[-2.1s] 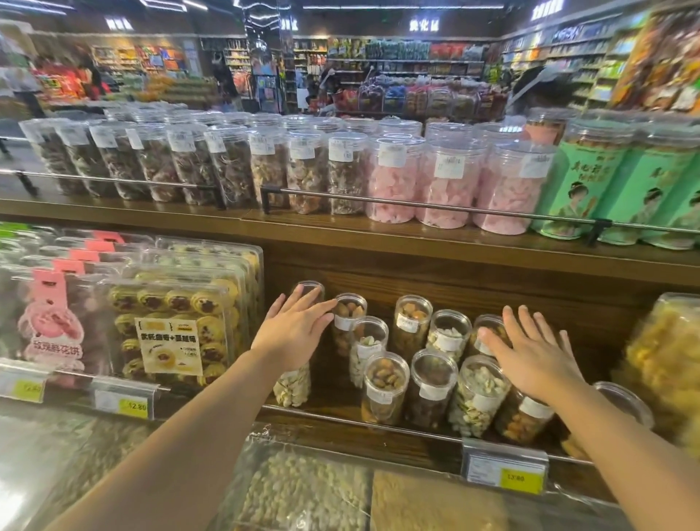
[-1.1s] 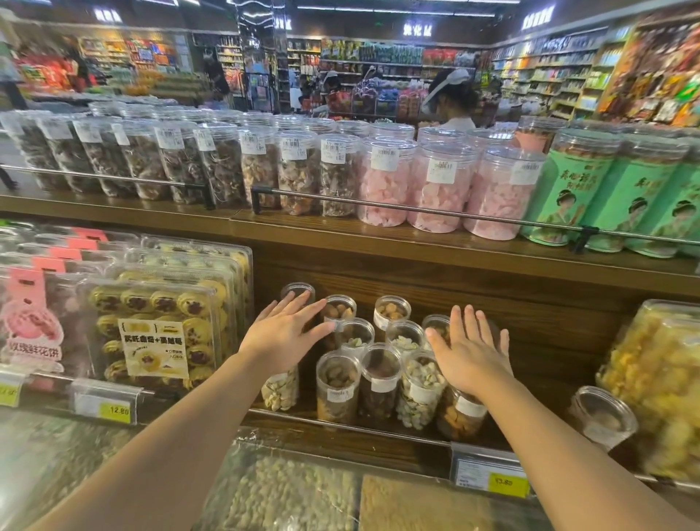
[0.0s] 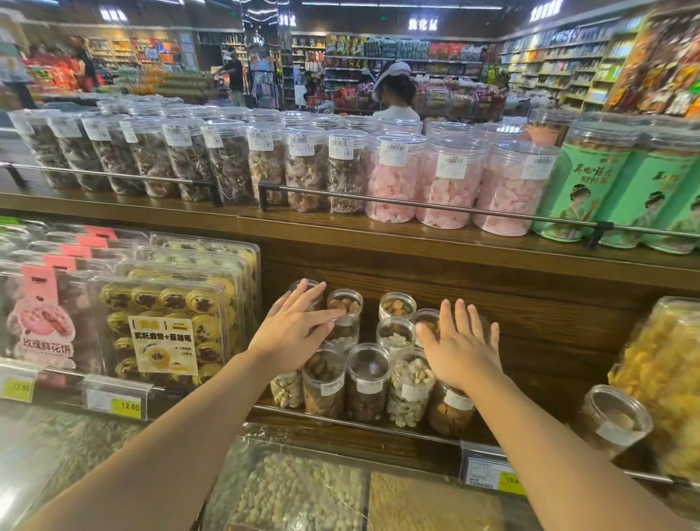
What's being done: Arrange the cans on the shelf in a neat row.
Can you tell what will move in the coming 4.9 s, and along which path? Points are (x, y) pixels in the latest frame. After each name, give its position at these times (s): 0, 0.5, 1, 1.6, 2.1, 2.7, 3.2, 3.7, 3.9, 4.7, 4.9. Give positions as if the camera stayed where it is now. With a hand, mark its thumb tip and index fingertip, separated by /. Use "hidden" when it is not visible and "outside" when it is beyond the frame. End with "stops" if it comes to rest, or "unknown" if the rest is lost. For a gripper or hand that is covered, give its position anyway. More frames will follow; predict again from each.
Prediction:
clear can of white seeds: (396, 335) (396, 335) (396, 335) (396, 335) (396, 335) (396, 335) (396, 335) (371, 332) stops
clear can of almonds: (397, 308) (397, 308) (397, 308) (397, 308) (397, 308) (366, 307) (376, 309) stops
clear can of light brown nuts: (427, 325) (426, 324) (423, 330) (423, 330) (423, 330) (423, 330) (423, 330) (410, 335) (406, 327) (414, 316) (414, 316)
clear can of brown nuts: hidden hidden hidden (467, 333) (455, 327) (460, 317) (460, 317) (460, 317) (460, 317) (444, 326) (443, 328)
left hand: (331, 317)/(346, 304) (329, 321)/(345, 312) (333, 319)/(338, 295) stops
right hand: (422, 322)/(445, 299) (426, 319)/(441, 297) (446, 314)/(455, 300) (497, 312)/(498, 301) (470, 322)/(476, 323) (372, 310)/(382, 303) (385, 315)/(374, 292) (373, 325)/(392, 287) (380, 313)/(400, 289) (420, 322)/(438, 307) (417, 323)/(437, 303)

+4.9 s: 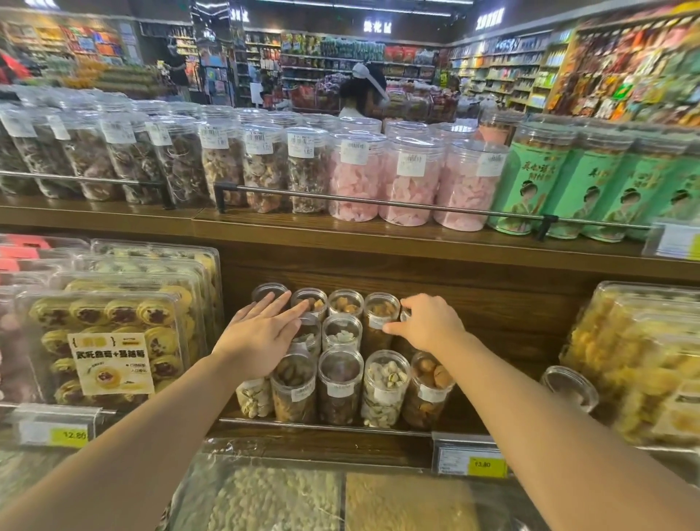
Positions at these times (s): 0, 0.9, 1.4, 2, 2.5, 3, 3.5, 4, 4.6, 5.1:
clear can of round brown nuts: (428, 391) (411, 367) (382, 336) stops
clear can of brown nuts: (410, 323) (417, 311) (415, 322) (414, 323) (414, 321) (414, 321) (413, 315) stops
clear can of orange-brown nuts: (568, 392) (568, 392) (568, 392) (568, 392) (548, 415) (428, 381) (416, 373) (416, 363) (416, 347) (416, 347)
left hand: (297, 317)/(306, 298) (299, 316)/(308, 297) (297, 316)/(308, 297) (296, 316)/(306, 296) (297, 318)/(307, 297) (298, 317)/(308, 297) (297, 317)/(307, 296) (297, 317)/(307, 296) (317, 345)/(307, 294) (308, 328)/(307, 298)
right hand: (385, 321)/(404, 299) (395, 334)/(399, 319) (416, 313)/(422, 303) (421, 321)/(419, 300) (518, 343)/(521, 328) (420, 300)/(433, 282) (410, 296)/(414, 287) (408, 294)/(416, 288) (343, 341)/(355, 306) (344, 337)/(360, 304)

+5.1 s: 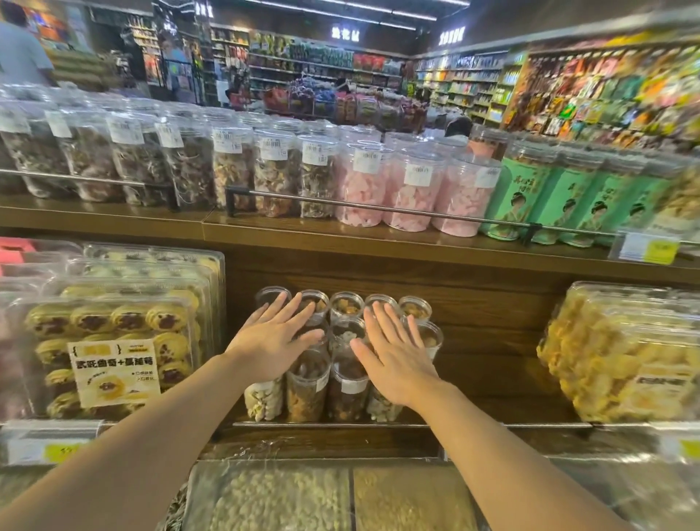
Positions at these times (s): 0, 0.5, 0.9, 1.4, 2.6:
left hand: (319, 329)/(313, 300) (309, 325)/(312, 298) (312, 322)/(312, 294) (321, 329)/(308, 297) (306, 321)/(307, 295)
right hand: (356, 336)/(367, 305) (317, 381)/(314, 325) (297, 372)/(308, 345) (343, 338)/(359, 307) (371, 323)/(380, 299)

